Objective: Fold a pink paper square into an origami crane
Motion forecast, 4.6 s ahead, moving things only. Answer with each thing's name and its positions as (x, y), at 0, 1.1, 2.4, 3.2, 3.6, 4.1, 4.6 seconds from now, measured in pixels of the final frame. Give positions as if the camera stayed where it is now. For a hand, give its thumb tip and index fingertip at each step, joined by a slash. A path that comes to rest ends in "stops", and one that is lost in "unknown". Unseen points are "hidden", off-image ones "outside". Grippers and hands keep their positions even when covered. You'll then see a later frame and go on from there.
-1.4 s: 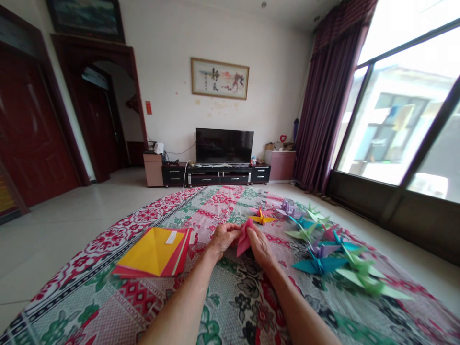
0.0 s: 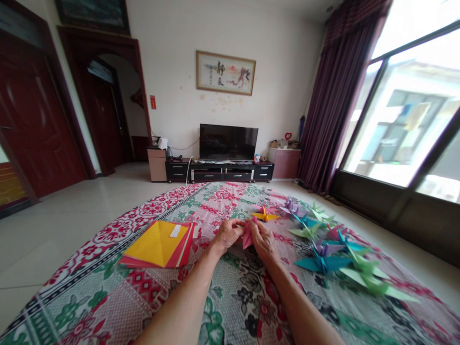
pink origami paper: (247, 236) (244, 224) (248, 223) (240, 237) (241, 239) stops
left hand: (246, 229)/(247, 226) (243, 227)/(242, 223) (245, 227)/(245, 217) (239, 222)/(241, 223) (238, 226)/(240, 221) (240, 232)/(241, 233) (234, 229)/(238, 228)
right hand: (251, 221)/(245, 222) (247, 231)/(250, 214) (249, 225)/(250, 217) (242, 229)/(239, 227) (242, 230)/(242, 231) (247, 237)/(244, 238) (246, 237)/(242, 235)

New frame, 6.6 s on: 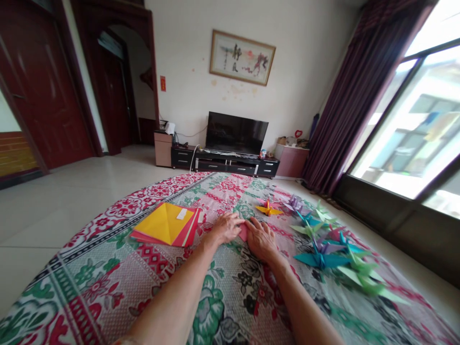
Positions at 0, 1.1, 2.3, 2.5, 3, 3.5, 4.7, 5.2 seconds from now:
pink origami paper: (243, 231) (245, 229) (249, 219) (249, 219) (248, 222) (254, 214) (246, 215) (248, 218)
left hand: (239, 229)/(245, 221) (239, 229)/(243, 222) (241, 222)/(245, 208) (244, 220)/(245, 209) (246, 221)/(248, 212) (249, 221)/(253, 218) (246, 219)/(248, 213) (246, 216)/(251, 212)
right hand: (249, 230)/(244, 221) (250, 230)/(247, 226) (249, 226)/(246, 223) (253, 228)/(246, 223) (251, 223)/(255, 210) (253, 220)/(255, 211) (253, 220)/(251, 210) (251, 220)/(250, 217)

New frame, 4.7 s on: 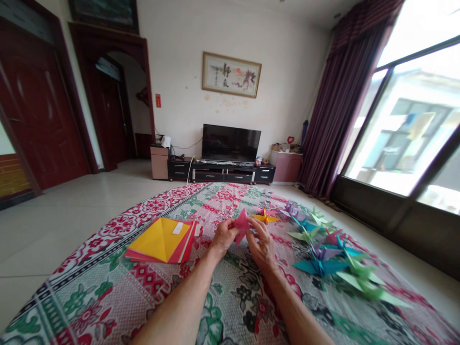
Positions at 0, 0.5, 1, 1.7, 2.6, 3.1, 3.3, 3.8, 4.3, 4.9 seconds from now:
pink origami paper: (241, 225) (244, 228) (243, 229) (248, 230) (243, 240) stops
left hand: (242, 229)/(244, 222) (241, 226)/(247, 221) (243, 227)/(245, 217) (241, 229)/(241, 217) (237, 236)/(246, 238) (235, 230)/(237, 233) (239, 235)/(244, 238) (239, 239)/(244, 241) stops
right hand: (248, 230)/(246, 220) (247, 229)/(246, 226) (246, 229)/(249, 218) (252, 230)/(253, 224) (251, 243)/(244, 240) (248, 243)/(243, 238) (248, 243)/(242, 239) (247, 243)/(242, 242) stops

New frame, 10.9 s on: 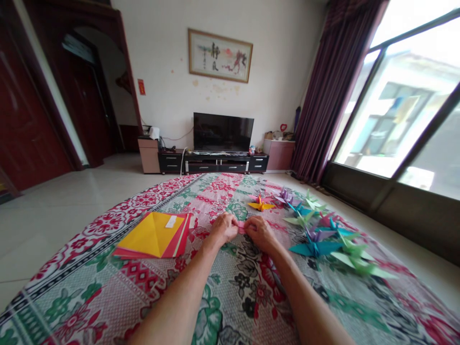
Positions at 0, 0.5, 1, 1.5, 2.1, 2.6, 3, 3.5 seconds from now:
pink origami paper: (241, 227) (240, 227) (240, 228) (240, 227) (241, 225) (241, 218) (241, 225) (239, 228)
left hand: (236, 227)/(237, 227) (235, 225)/(237, 226) (231, 226)/(237, 226) (228, 226)/(237, 225) (229, 222)/(235, 206) (237, 221)/(237, 204) (231, 221)/(238, 219) (232, 226)/(240, 226)
right hand: (249, 228)/(244, 229) (241, 226)/(241, 231) (247, 228)/(247, 231) (248, 223)/(243, 217) (245, 221)/(242, 214) (244, 215)/(247, 211) (251, 219)/(251, 210) (246, 228)/(238, 227)

